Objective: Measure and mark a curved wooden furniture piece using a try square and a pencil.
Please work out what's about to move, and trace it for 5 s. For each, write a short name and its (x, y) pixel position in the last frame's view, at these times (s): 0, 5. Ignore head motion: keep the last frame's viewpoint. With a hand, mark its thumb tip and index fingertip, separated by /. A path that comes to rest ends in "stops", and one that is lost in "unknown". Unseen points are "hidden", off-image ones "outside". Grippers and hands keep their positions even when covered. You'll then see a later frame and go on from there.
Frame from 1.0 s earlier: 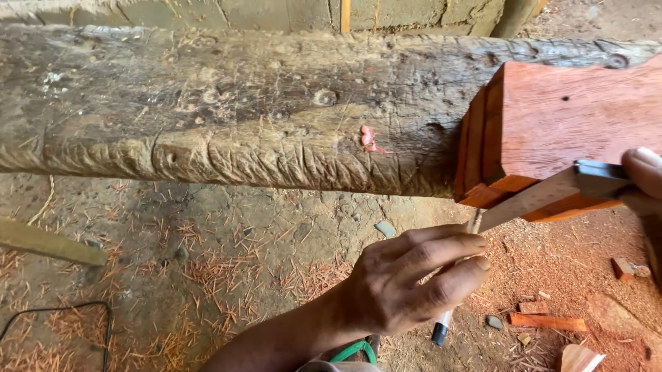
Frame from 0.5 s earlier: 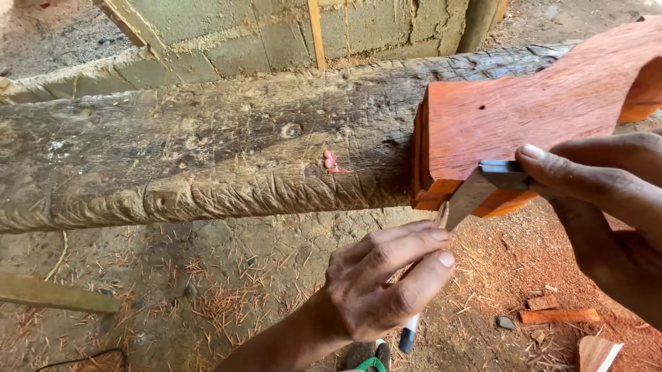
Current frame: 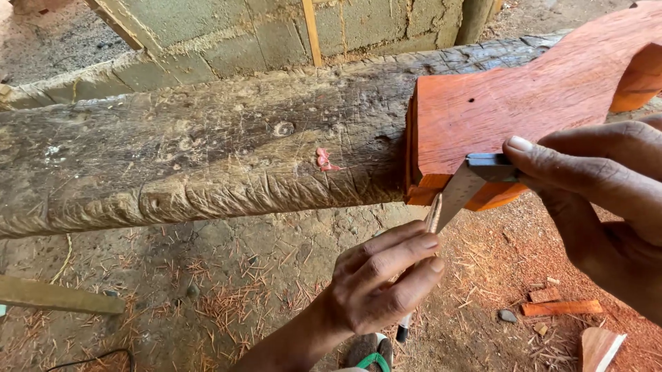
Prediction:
white pencil with black cap: (417, 274) (473, 100)
left hand: (441, 269)/(441, 266) (532, 173)/(483, 102)

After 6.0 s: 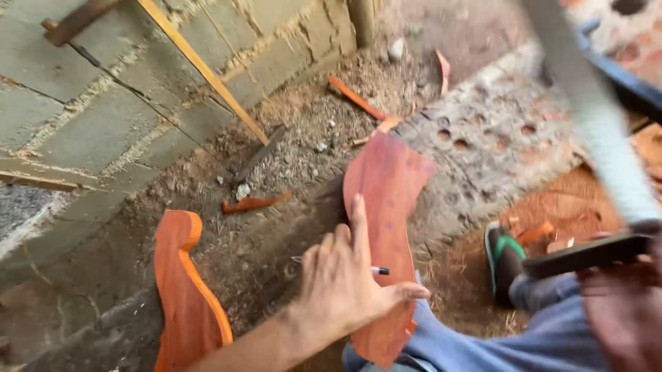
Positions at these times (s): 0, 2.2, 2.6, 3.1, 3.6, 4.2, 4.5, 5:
steel try square with black handle: (612, 165) hidden (375, 191) (368, 174) (367, 177) (360, 179) stops
curved reddish wooden piece: (383, 238) (410, 218) (392, 205) (369, 189) (364, 191) (362, 190) (357, 180) (340, 183)
left hand: (419, 290)/(355, 207) (423, 209)/(378, 159) (398, 187)/(357, 149) (395, 182)/(350, 147) (394, 188)/(348, 155) (392, 189)/(344, 158) (387, 180)/(338, 154) (381, 183)/(335, 163)

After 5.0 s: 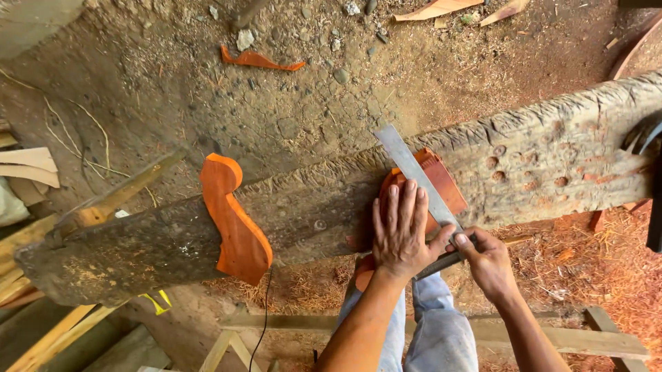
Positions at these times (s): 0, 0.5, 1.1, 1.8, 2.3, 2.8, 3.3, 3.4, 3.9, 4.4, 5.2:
steel try square with black handle: (426, 191) (422, 193) (420, 192) (421, 190) (438, 216) (445, 215) (437, 198) (438, 201) (437, 209) (541, 238) (435, 223)
white pencil with black cap: hidden hidden hidden hidden (580, 274) (501, 211) (476, 209) (481, 222) (524, 271) (557, 308) (483, 272)
curved reddish wooden piece: (412, 207) (408, 209) (410, 209) (412, 209) (429, 234) (435, 231) (432, 229) (433, 232) (432, 231) (404, 224) (403, 232)
left hand: (451, 225)/(417, 188) (448, 227)/(413, 190) (448, 228)/(413, 192) (449, 229)/(416, 189) (456, 241)/(426, 196) (463, 240)/(429, 193) (465, 242)/(431, 194) (464, 242)/(431, 195) (460, 241)/(430, 194) (406, 259)/(371, 209) (418, 243)/(395, 209)
right hand: (458, 237)/(454, 246) (455, 239)/(450, 247) (454, 240)/(449, 248) (454, 241)/(448, 246) (564, 258)/(535, 246) (493, 206)/(491, 193) (468, 214)/(471, 202) (475, 224)/(479, 215) (475, 259)/(477, 260) (548, 289)/(533, 282) (470, 260)/(460, 245)

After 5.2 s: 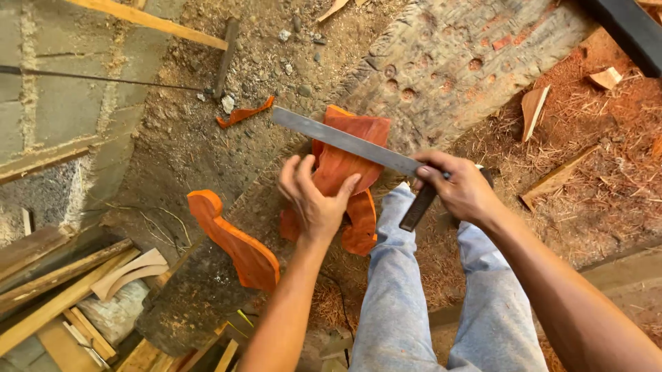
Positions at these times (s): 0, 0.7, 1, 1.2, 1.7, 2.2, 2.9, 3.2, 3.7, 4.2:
steel try square with black handle: (372, 153) (356, 138) (356, 138) (356, 138) (348, 141) (357, 140) (354, 141) (355, 141) (343, 142) (332, 142)
white pencil with black cap: (443, 175) (420, 140) (419, 139) hidden hidden hidden hidden hidden (415, 132) (335, 136)
left hand: (360, 178)/(314, 160) (374, 175)/(363, 141) (374, 173)/(364, 141) (372, 173)/(363, 141) (369, 170)/(356, 140) (364, 174)/(361, 145) (371, 177)/(358, 144) stops
right hand: (421, 170)/(410, 161) (399, 139)/(390, 135) (399, 137)/(391, 135) (398, 138)/(390, 134) (402, 137)/(397, 137) (415, 137)/(413, 138) (410, 137)/(407, 139) (412, 137)/(410, 138) (399, 121)/(401, 121) (324, 137)/(321, 128)

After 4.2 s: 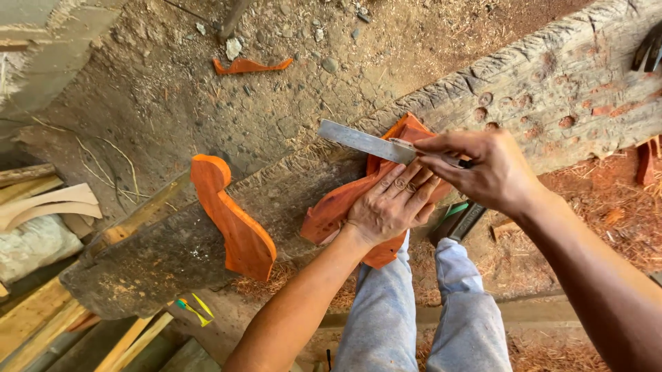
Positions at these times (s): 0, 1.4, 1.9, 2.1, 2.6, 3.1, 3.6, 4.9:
steel try square with black handle: (403, 154) (560, 157) (533, 194) (537, 188) (465, 178) (435, 143) (430, 141) (419, 141)
white pencil with black cap: (440, 157) (597, 233) (570, 263) (579, 259) (524, 235) hidden hidden hidden
curved reddish wooden piece: (381, 186) (396, 184) (222, 203) (240, 202) (238, 228) stops
curved orange wooden piece: (379, 165) (379, 165) (379, 165) (379, 165) (379, 165) (412, 177) (411, 174) (413, 170)
left hand: (431, 204)/(434, 170) (403, 216)/(367, 161) (256, 202)/(203, 206) (267, 201)/(212, 205) (378, 216)/(334, 188) (456, 173)/(424, 128) (452, 171)/(422, 127) (445, 166)/(411, 131)
right hand: (429, 155)/(421, 141) (572, 213)/(558, 210) (556, 249)/(544, 245) (558, 243)/(547, 237) (508, 226)/(498, 219) (460, 182)/(452, 167) (460, 182)/(451, 167) (461, 184)/(452, 178)

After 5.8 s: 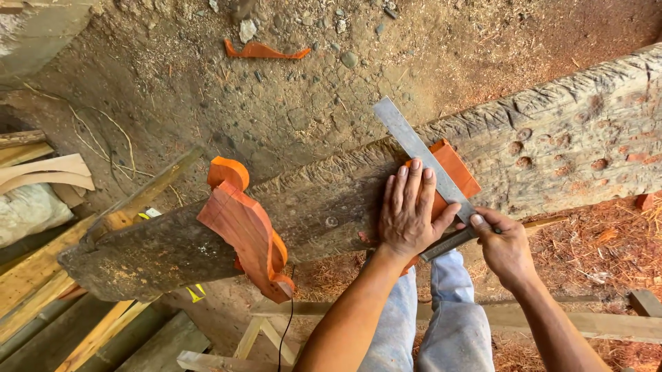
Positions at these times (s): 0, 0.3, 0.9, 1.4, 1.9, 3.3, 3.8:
steel try square with black handle: (432, 168) (433, 170) (437, 171) (446, 189) (451, 188) (576, 210) (481, 231)
white pencil with black cap: hidden hidden hidden (613, 251) (501, 197) (589, 287) (545, 295)
curved orange wooden piece: (426, 196) (428, 198) (440, 205) (476, 245) (486, 250) (442, 231) (434, 258)
left hand: (457, 205)/(426, 168) (457, 207)/(427, 169) (461, 206)/(431, 167) (460, 211)/(434, 172) (468, 217)/(440, 177) (432, 241)/(372, 200) (398, 225)/(398, 209)
right hand: (473, 219)/(464, 212) (474, 220)/(465, 212) (479, 220)/(470, 219) (632, 239)/(564, 238) (489, 196)/(492, 178) (575, 264)/(569, 256) (531, 278)/(521, 268)

